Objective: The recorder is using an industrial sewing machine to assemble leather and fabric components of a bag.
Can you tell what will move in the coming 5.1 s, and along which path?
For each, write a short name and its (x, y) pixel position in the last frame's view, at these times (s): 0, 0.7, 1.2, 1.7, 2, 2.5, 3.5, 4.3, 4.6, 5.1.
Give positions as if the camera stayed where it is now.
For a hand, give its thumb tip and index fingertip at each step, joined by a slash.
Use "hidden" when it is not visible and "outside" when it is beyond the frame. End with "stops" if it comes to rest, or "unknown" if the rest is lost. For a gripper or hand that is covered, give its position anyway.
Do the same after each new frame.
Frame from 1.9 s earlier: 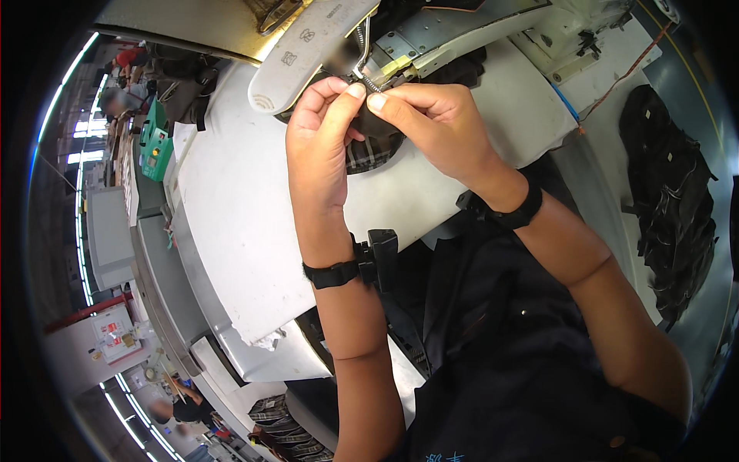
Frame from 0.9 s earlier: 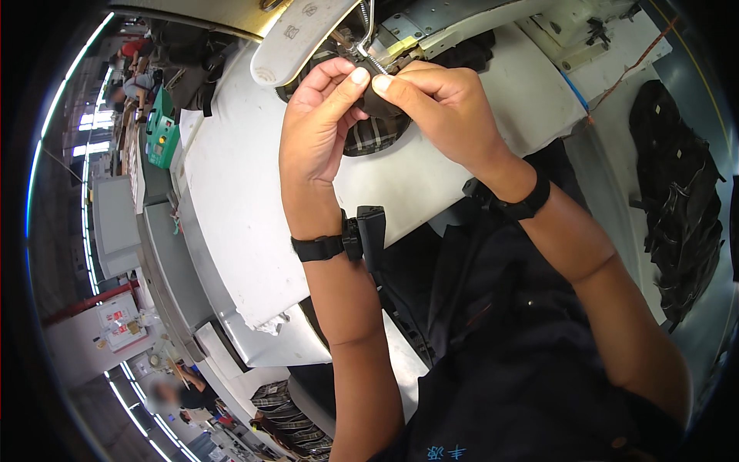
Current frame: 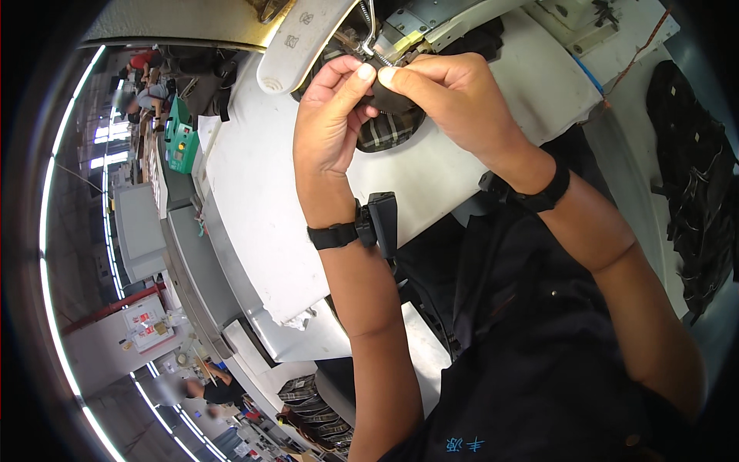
dark brown zippered bag with plaid fabric: (388, 109) (386, 107) (386, 99) (366, 90) (358, 82) (328, 85) (298, 105) (409, 150) (443, 164) (433, 172)
left hand: (361, 69)/(358, 64) (360, 65)/(358, 63) (357, 66)/(357, 64) (387, 124)/(336, 107) (379, 110)/(322, 88) (273, 119)/(268, 72) (183, 105)/(200, 76) (356, 176)/(342, 148) (434, 195)/(426, 170) (477, 233)/(453, 227)
right hand: (389, 76)/(395, 102) (391, 70)/(416, 102) (370, 38)/(424, 96) (408, 107)/(400, 77) (400, 96)/(414, 85) (383, 111)/(393, 98) (347, 119)/(404, 103) (490, 196)/(495, 189) (500, 218)/(505, 210) (517, 192)/(512, 199)

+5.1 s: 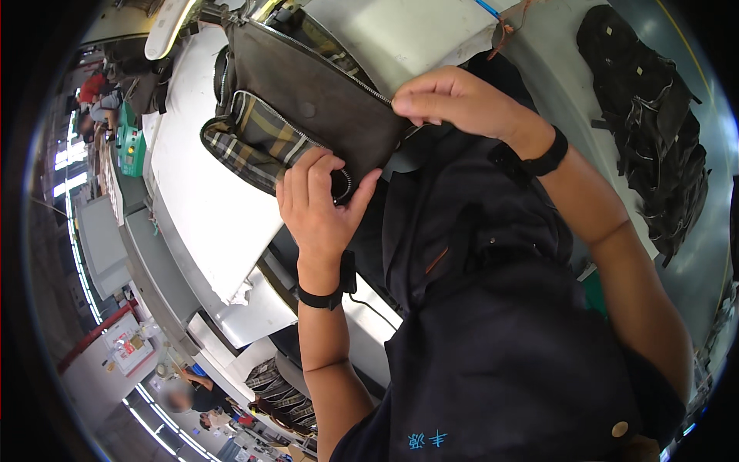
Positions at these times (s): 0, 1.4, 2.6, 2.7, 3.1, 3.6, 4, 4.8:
dark brown zippered bag with plaid fabric: (309, 113) (296, 111) (271, 99) (271, 97) (279, 90) (277, 104) (279, 107) (275, 115)
left hand: (372, 171)/(339, 164) (337, 152)/(317, 144) (332, 98)/(308, 87) (330, 101)/(309, 91) (321, 105)/(311, 96) (332, 107)/(318, 97) (354, 123)/(331, 93) (383, 124)/(334, 95)
right hand: (393, 115)/(398, 127) (314, 66)/(307, 76) (335, 92)/(323, 84) (334, 92)/(325, 87) (334, 95)/(323, 87) (340, 93)/(331, 87) (345, 85)/(333, 87) (333, 81)/(329, 89)

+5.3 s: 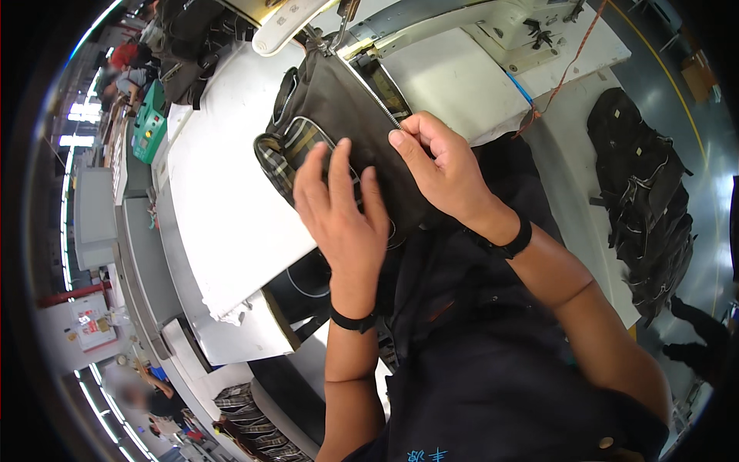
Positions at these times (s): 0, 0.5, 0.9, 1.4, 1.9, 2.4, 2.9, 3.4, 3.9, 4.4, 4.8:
dark brown zippered bag with plaid fabric: (341, 127) (345, 141) (363, 175) (364, 173) (367, 178) (369, 173) (363, 176) (365, 174) (353, 147) (325, 125) (328, 120)
left hand: (365, 171)/(345, 142) (327, 171)/(306, 143) (375, 123)/(382, 103) (372, 114)/(372, 104) (359, 117)/(362, 116) (378, 120)/(374, 116) (374, 124)/(371, 117) (378, 119)/(392, 109) (350, 161)/(345, 124) (381, 178)/(366, 138) (400, 179)/(376, 132)
right hand: (392, 138)/(399, 144) (383, 151)/(393, 149) (384, 149)/(390, 145) (379, 150)/(386, 144) (374, 142)/(374, 145) (394, 133)/(384, 136) (396, 139)/(385, 141) (389, 146)/(394, 159) (378, 155)/(385, 171) (384, 151)/(386, 160) (385, 154)/(387, 174)

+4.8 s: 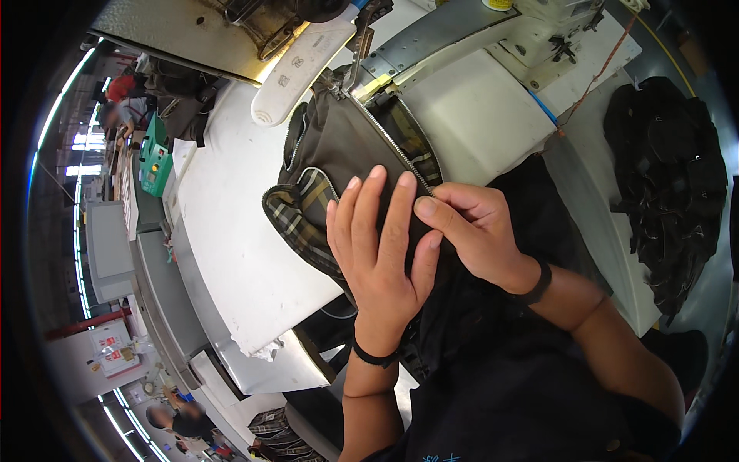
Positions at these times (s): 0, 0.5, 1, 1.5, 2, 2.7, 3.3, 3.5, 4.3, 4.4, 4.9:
dark brown zippered bag with plaid fabric: (352, 167) (341, 161) (327, 145) (344, 163) (363, 159) (374, 170) (362, 166) (357, 166) (342, 153) stops
left hand: (436, 228)/(407, 180) (445, 223)/(407, 175) (419, 185)/(376, 132) (386, 155)/(341, 120) (388, 161)/(370, 125) (390, 221)/(373, 199) (391, 224)/(388, 204) (389, 217)/(385, 194) (398, 202)/(391, 160) (396, 201)/(390, 157) (405, 205)/(395, 163)
right hand: (419, 204)/(421, 222) (417, 199)/(423, 216) (387, 153)/(387, 176) (362, 125)/(392, 153) (389, 148)/(386, 149) (416, 217)/(423, 192) (405, 222)/(423, 201) (405, 217)/(421, 202) (415, 205)/(418, 211) (416, 204)/(417, 213) (419, 210)/(427, 224)

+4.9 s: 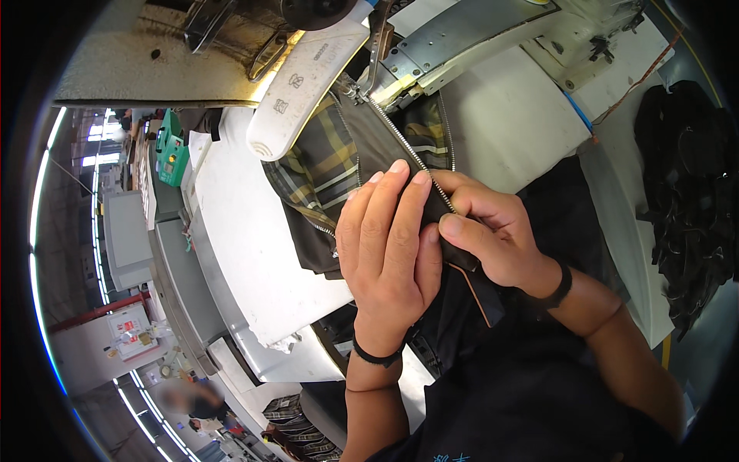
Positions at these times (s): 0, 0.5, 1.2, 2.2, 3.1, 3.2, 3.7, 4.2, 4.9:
dark brown zippered bag with plaid fabric: (360, 156) (350, 156) (344, 155) (352, 135) (363, 152) (363, 150) (361, 145) stops
left hand: (430, 219)/(420, 174) (421, 202)/(410, 157) (374, 146)/(366, 118) (382, 164)/(386, 130) (381, 163)/(370, 132) (380, 161)/(366, 128) (376, 152)/(366, 117) (380, 153)/(360, 127) (369, 145)/(349, 124)
right hand: (444, 226)/(453, 239) (438, 207)/(444, 217) (389, 138)/(398, 151) (404, 124)/(398, 138) (410, 136)/(406, 124) (409, 130)/(408, 119) (404, 118)/(409, 111) (418, 119)/(418, 110) (414, 111)/(418, 106)

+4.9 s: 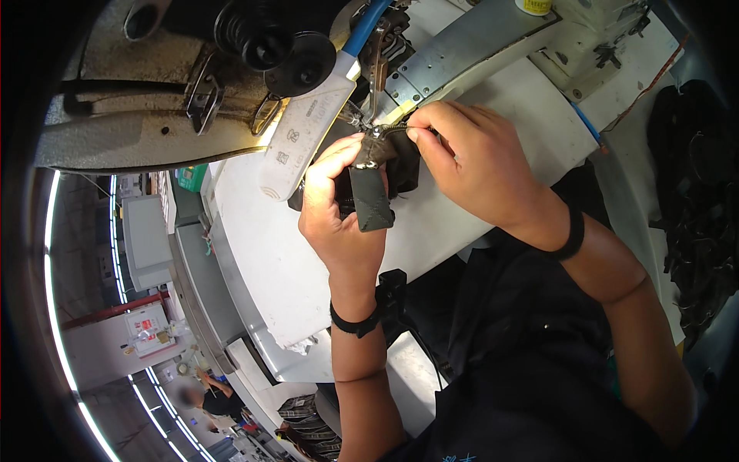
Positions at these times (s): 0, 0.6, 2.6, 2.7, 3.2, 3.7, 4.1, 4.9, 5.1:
dark brown zippered bag with plaid fabric: (364, 164) (386, 157) (409, 159) (415, 140) (414, 124) (419, 116) (403, 154) (417, 157) (419, 150)
left hand: (376, 165)/(355, 147) (392, 149)/(362, 138) (382, 132)/(383, 143) (398, 120)/(397, 133) (405, 93)/(397, 100) (402, 98)/(408, 111) (369, 127)/(360, 128) (371, 131)/(366, 132) (369, 158)/(361, 134)
right hand: (418, 132)/(422, 126) (416, 98)/(432, 95) (403, 103)/(429, 93) (421, 83)/(445, 78) unknown

